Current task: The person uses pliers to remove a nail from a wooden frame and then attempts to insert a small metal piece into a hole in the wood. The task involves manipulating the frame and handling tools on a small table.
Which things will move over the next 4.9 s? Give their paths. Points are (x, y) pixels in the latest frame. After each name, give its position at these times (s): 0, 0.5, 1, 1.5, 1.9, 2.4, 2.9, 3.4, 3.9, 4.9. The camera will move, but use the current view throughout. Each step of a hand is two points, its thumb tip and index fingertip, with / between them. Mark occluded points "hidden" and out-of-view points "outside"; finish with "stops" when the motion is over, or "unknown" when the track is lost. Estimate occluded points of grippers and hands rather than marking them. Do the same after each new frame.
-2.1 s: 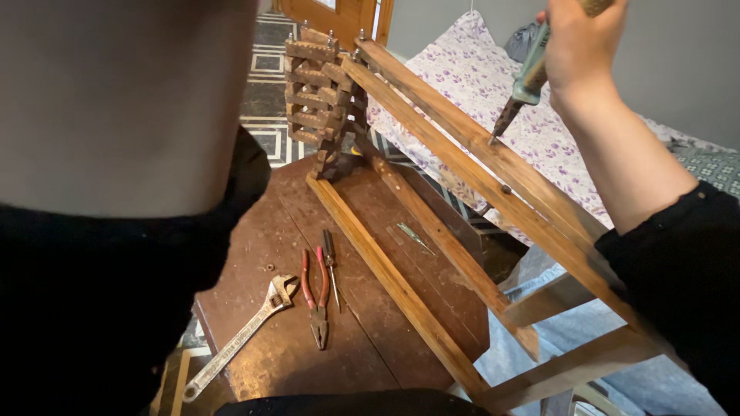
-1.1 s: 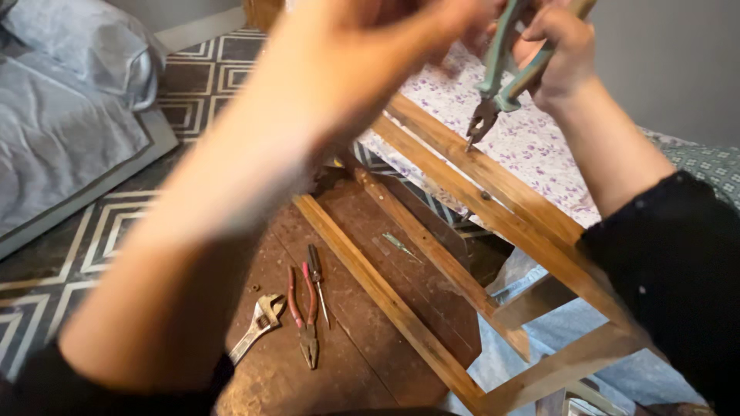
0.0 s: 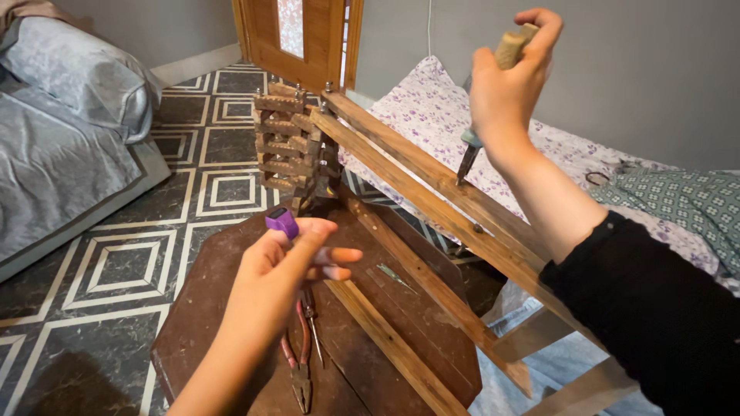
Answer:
left hand: (320, 230)/(333, 229) (482, 175)/(442, 86) (508, 118)/(515, 74) (513, 108)/(539, 95) (526, 118)/(494, 56) (500, 82)/(520, 81) (498, 114)/(470, 43) (514, 104)/(490, 85) (513, 115)/(512, 97) (499, 116)/(509, 106)
right hand: (492, 58)/(522, 25) (493, 46)/(510, 27) (478, 71)/(496, 70) (532, 14)/(496, 46) unknown

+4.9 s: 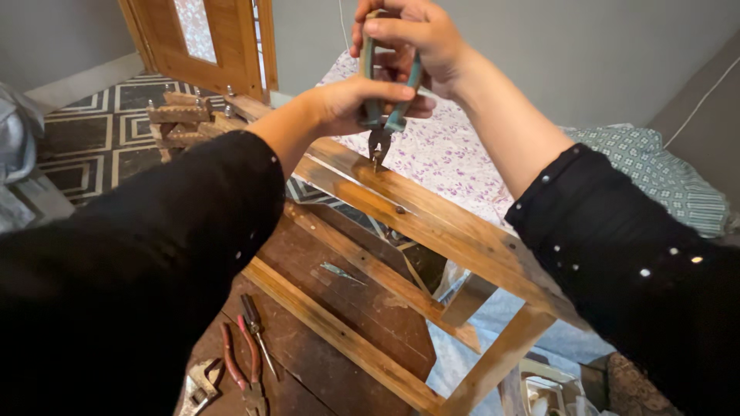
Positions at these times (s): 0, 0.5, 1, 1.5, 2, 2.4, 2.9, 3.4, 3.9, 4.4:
small metal bolt: (375, 166) (390, 164) (382, 164) (382, 165) (381, 165) (380, 164) (383, 163) (382, 165) (378, 160) (390, 162)
left hand: (410, 96)/(421, 85) (424, 92)/(409, 62) (416, 80)/(417, 68) (420, 72)/(415, 54) (425, 58)/(411, 39) (397, 49)/(428, 56) (408, 57)/(416, 50) (411, 91)/(400, 48) (375, 78)/(377, 77) (269, 149)/(304, 152)
right hand: (374, 31)/(362, 19) (359, 31)/(375, 20) (376, 22)/(393, 45) (380, 16)/(382, 37) (356, 15)/(383, 32) outside/(389, 6) outside/(387, 16) (374, 13)/(378, 27) (366, 48)/(411, 22) (374, 48)/(437, 9)

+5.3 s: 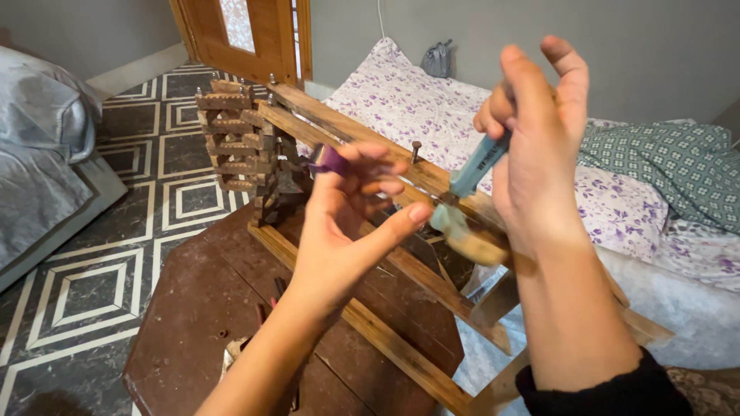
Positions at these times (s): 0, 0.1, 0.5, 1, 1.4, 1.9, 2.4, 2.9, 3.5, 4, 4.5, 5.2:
teal-handled pliers: (456, 206) (452, 196) (445, 209) (413, 293) (393, 375) (356, 394) stops
folding wooden frame: (414, 199) (414, 199) (414, 199) (414, 199) (414, 199) (414, 199) (414, 199) (414, 199) (410, 207) (411, 214) (404, 217) (380, 236)
left hand: (424, 218)/(386, 154) (434, 231)/(388, 144) (425, 228)/(401, 163) (196, 214)/(255, 219) (121, 326)/(182, 320) (18, 362)/(99, 355) (18, 351)/(83, 359) (74, 306)/(127, 323) (182, 262)/(226, 278) (326, 249)/(348, 257) (367, 196)/(333, 194) (337, 217)/(312, 210)
right hand: (517, 57)/(539, 41) (523, 48)/(538, 43) (511, 55)/(512, 82) (428, 178)/(432, 180) (365, 285)/(364, 286) (384, 330)/(392, 341) (385, 360)/(399, 348) (390, 381)/(394, 363) (486, 282)/(504, 251) (496, 292)/(501, 269) (487, 302)/(498, 278) (517, 289)/(542, 246)

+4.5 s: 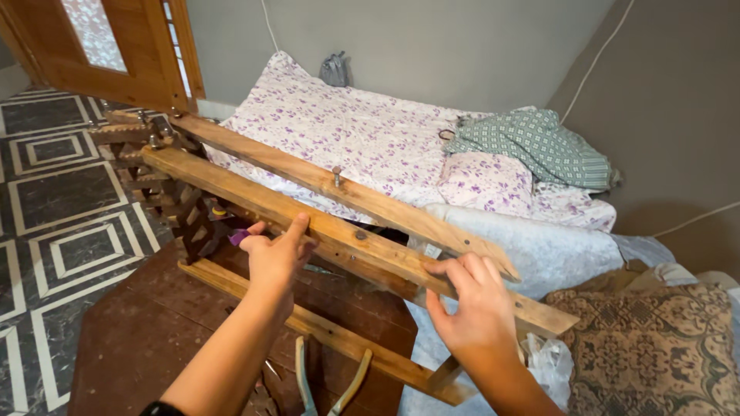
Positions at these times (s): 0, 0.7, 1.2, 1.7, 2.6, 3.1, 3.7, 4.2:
folding wooden frame: (342, 231) (323, 254) (313, 269) (319, 264) (338, 244) (352, 233) stops
left hand: (303, 218)/(267, 221) (279, 244)/(249, 242) (264, 261)/(239, 256) (272, 256)/(245, 250) (283, 238)/(281, 245) (248, 306)/(251, 298) (294, 286)/(291, 273) (266, 261)/(295, 283)
right hand: (428, 291)/(432, 270) (447, 273)/(459, 233) (453, 248)/(453, 217) (456, 277)/(457, 246) (427, 223)/(401, 204) (345, 172)/(325, 164) (342, 176)/(337, 169) (346, 173)/(332, 168)

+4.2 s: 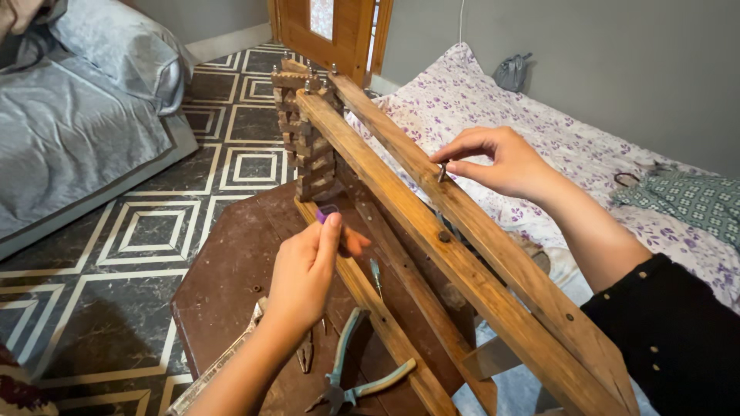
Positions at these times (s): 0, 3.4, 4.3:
left hand: (336, 217)/(354, 249) outside (347, 173)/(368, 163)

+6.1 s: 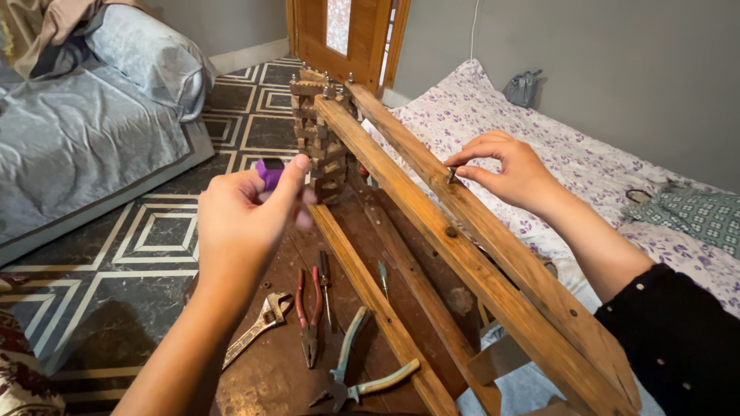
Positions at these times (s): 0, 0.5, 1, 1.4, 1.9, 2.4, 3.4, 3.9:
left hand: (304, 181)/(302, 183) (303, 197)/(303, 184) (305, 171)/(320, 190) (295, 175)/(318, 198) (293, 178)/(317, 201) (282, 178)/(312, 199) (297, 190)/(320, 218) (300, 195)/(321, 223)

